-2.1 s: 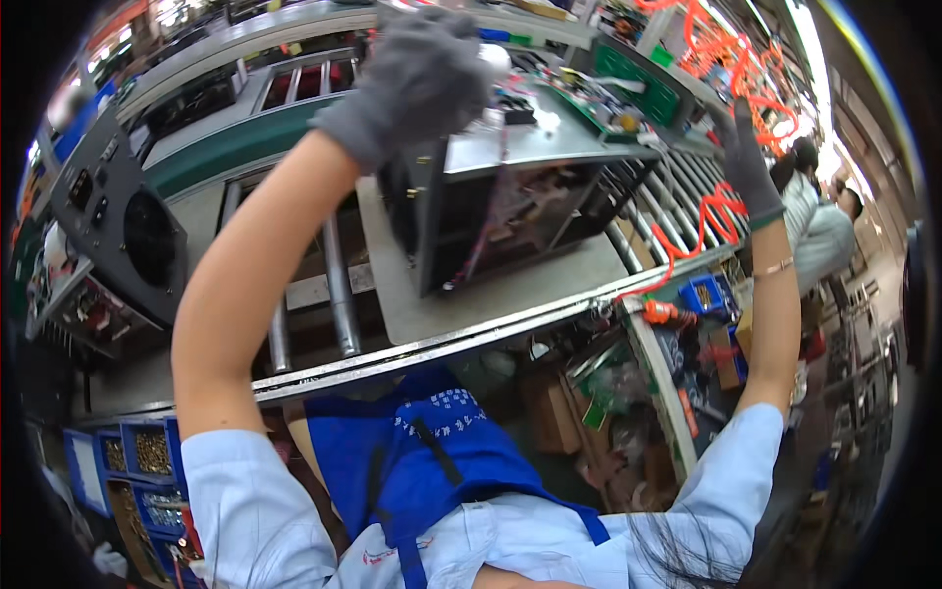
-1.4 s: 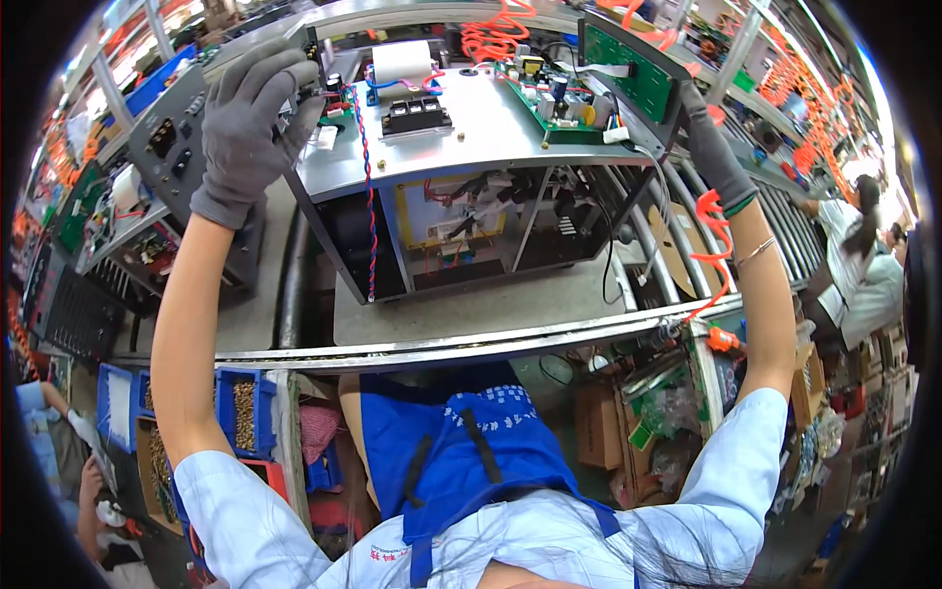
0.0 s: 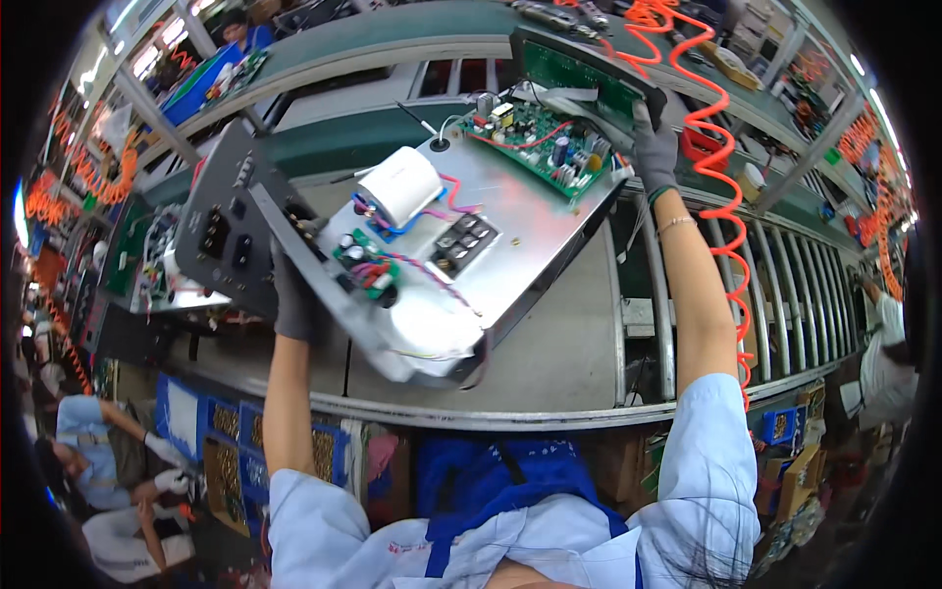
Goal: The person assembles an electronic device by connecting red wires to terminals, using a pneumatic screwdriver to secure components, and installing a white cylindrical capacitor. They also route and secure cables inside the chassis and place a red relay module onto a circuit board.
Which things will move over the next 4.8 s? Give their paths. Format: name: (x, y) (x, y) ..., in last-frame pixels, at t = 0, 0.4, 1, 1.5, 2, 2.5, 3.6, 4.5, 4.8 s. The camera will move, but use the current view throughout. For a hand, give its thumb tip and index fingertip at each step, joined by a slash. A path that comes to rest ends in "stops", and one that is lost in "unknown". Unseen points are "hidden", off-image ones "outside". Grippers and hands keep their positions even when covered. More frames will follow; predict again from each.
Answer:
open metal device chassis: (464, 221) (481, 263) (522, 314) stops
white circuit breaker with red wires: hidden hidden hidden hidden hidden hidden outside (297, 572) outside
twisted red and blue wire: (439, 280) (439, 280) (439, 280) (621, 421) (563, 339) (387, 346) hidden hidden hidden
left hand: (277, 231)/(306, 223) (370, 425)/(359, 378) (379, 482)/(481, 449) (565, 450)/(572, 372) (491, 370)/(489, 334) (340, 329)/(353, 296) outside (251, 553)/(310, 545) outside/(437, 570)
right hand: (631, 106)/(638, 113) (708, 287)/(618, 283) (770, 388)/(715, 395) (672, 443)/(630, 401) (705, 340)/(678, 333) (687, 295)/(659, 292) (397, 525)/(402, 518) (237, 562)/(248, 534) (686, 585)/(537, 506)

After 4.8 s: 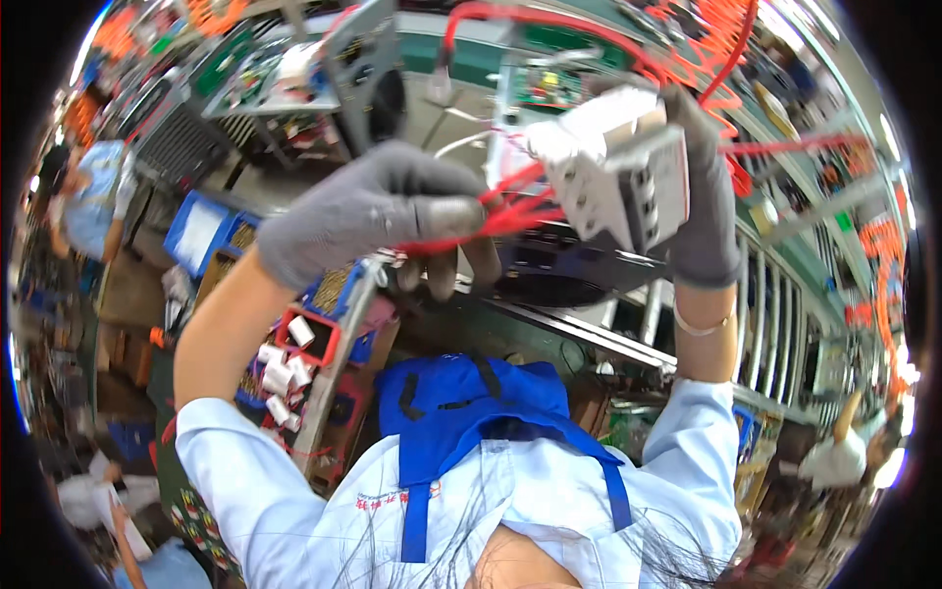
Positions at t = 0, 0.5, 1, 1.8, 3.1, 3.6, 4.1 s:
white circuit breaker with red wires: (615, 174) (687, 169) (613, 185) (664, 214) (632, 211) (649, 219) (649, 228)
left hand: (490, 219)/(495, 227) (613, 145)/(625, 137) (582, 161)/(590, 150) (683, 235)/(645, 198) (225, 251)/(223, 240) (268, 248)/(264, 239) (248, 238)/(251, 235)
right hand: (675, 95)/(607, 102) (704, 167)/(703, 126) (619, 220)/(628, 208) (672, 281)/(649, 265) (641, 260)/(643, 187) (646, 252)/(656, 189) (647, 263)/(663, 194)

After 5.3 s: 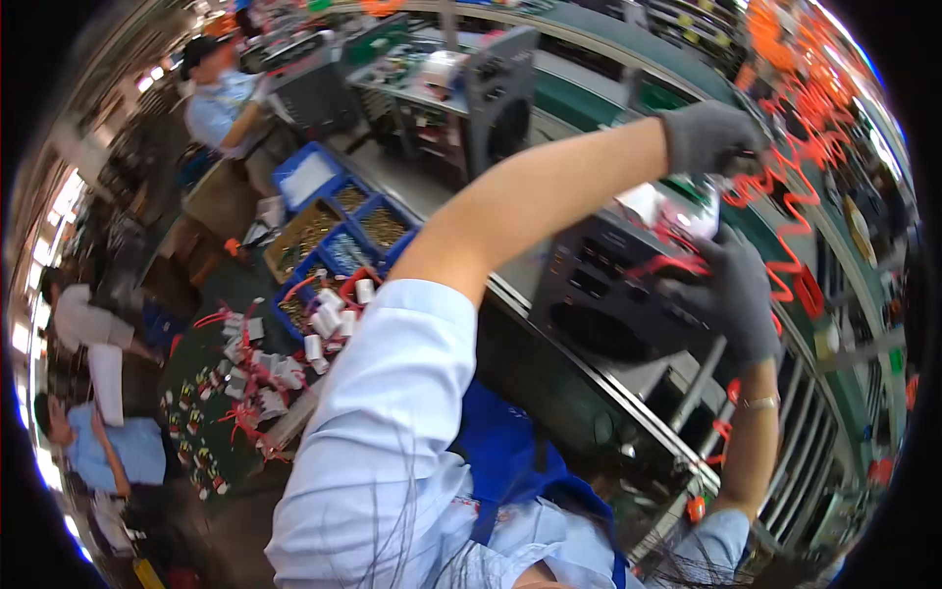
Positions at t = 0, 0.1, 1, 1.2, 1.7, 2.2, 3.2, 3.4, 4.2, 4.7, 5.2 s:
white circuit breaker with red wires: (689, 243) (696, 245) (672, 257) (676, 266) (697, 275) (669, 265) (682, 279) (682, 268) (704, 270) (702, 264) (697, 256)
pneumatic screwdriver: hidden hidden (672, 471) (671, 470) (693, 504) (726, 386) (745, 416) (702, 473) (658, 460) (658, 455) (664, 471)
brass screw: hidden hidden hidden hidden hidden (675, 247) (758, 271) (705, 318) (700, 329) (696, 324) (701, 320)
left hand: (750, 158)/(755, 161) (736, 206)/(746, 204) (704, 247)/(709, 258) (718, 263)/(715, 277) (738, 262)/(727, 279) (729, 239)/(717, 260) (726, 284)/(702, 278) (718, 293)/(695, 288) (721, 290)/(715, 297) (712, 288)/(707, 294) (720, 248)/(727, 254)
right hand: (673, 292)/(702, 250) (669, 291)/(704, 246) (680, 468)/(660, 466) (681, 455)/(672, 457) (711, 444)/(701, 435) (741, 412)/(712, 365) (759, 452)/(731, 394) (714, 511)/(691, 444) (662, 478)/(662, 436) (673, 465)/(662, 426) (675, 499)/(669, 441)

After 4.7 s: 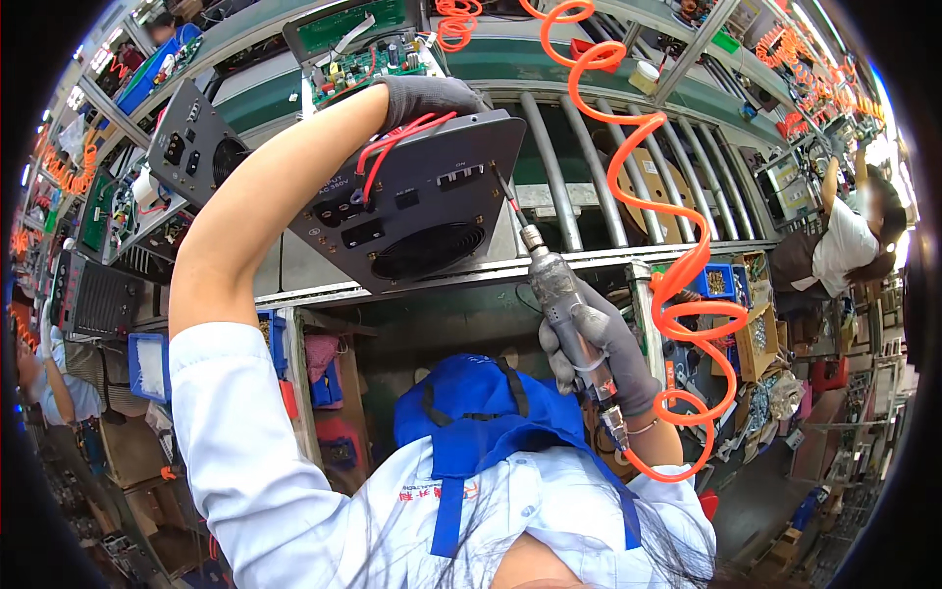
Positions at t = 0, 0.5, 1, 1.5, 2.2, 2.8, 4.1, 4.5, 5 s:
pneumatic screwdriver: (567, 312) (586, 321) (571, 254) (566, 243) (534, 344) (501, 340) (481, 338) (469, 337) (488, 338)
brass screw: hidden hidden hidden (463, 78) (455, 182) (436, 190) stops
left hand: (476, 131)/(477, 139) (453, 93)/(466, 91) (485, 40)/(490, 70) (486, 40)/(487, 70) (446, 130)/(502, 100) (447, 153)/(478, 128) (455, 151)/(492, 122) stops
right hand: (586, 312)/(546, 282) (620, 339)/(566, 287) (594, 284)/(553, 224) (591, 263)/(543, 211) (539, 385)/(524, 312) (492, 378)/(497, 306) (458, 372)/(485, 294) (445, 369)/(471, 299) (507, 361)/(472, 307)

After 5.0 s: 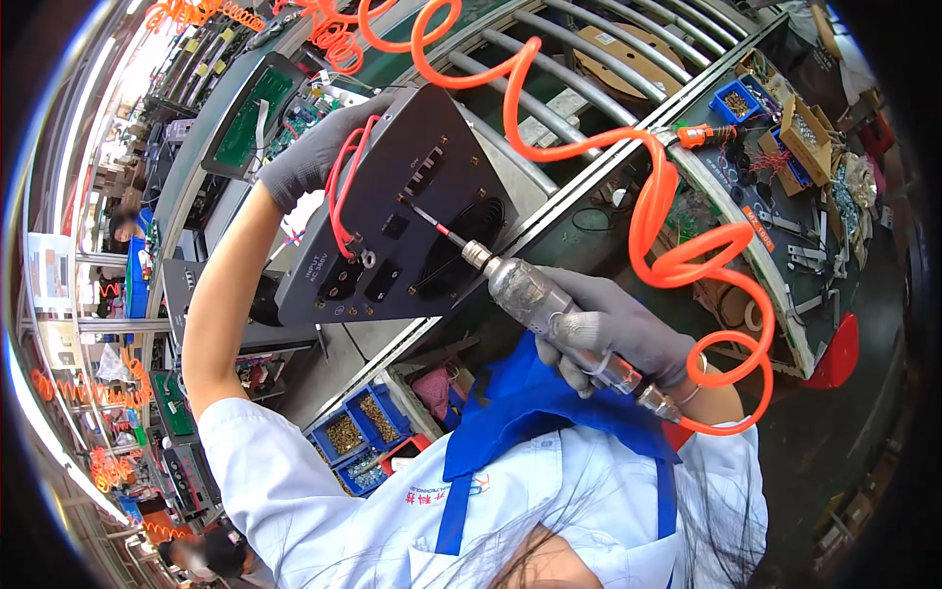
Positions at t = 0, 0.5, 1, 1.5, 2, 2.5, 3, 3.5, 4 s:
pneumatic screwdriver: (545, 312) (546, 308) (560, 298) (595, 249) (563, 239) (589, 248) (628, 281) (499, 363) (364, 420)
left hand: (395, 160)/(414, 99) (397, 159)/(413, 103) (398, 156)/(407, 112) (398, 161)/(408, 123) (398, 161)/(405, 121) (399, 160)/(408, 125) (378, 244)/(327, 154) (507, 353)/(471, 340) (434, 408)/(385, 377)
right hand: (569, 332)/(517, 286) (556, 337)/(520, 282) (572, 327)/(530, 272) (613, 268)/(567, 224) (575, 311)/(569, 215) (614, 239)/(563, 244) (643, 274)/(594, 265) (465, 343)/(458, 329) (375, 448)/(339, 404)

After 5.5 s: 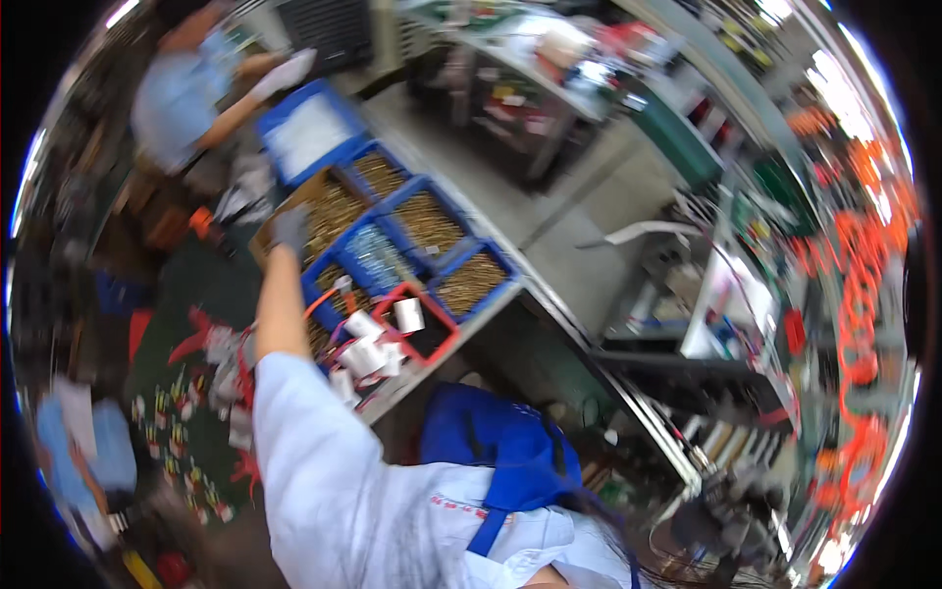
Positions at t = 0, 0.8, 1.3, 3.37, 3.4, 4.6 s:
pneumatic screwdriver: (729, 530) (843, 452) (843, 420) (810, 426) stops
left hand: (293, 218)/(294, 216) (814, 274)/(800, 276) (815, 304)/(802, 315) (755, 334)/(762, 328) (756, 332)/(763, 327) (750, 324)/(762, 315)
right hand: (740, 490)/(778, 475) (843, 476)/(865, 463) (841, 430)/(860, 421) (830, 442)/(830, 443) (831, 441)/(830, 443) (828, 439)/(821, 442)

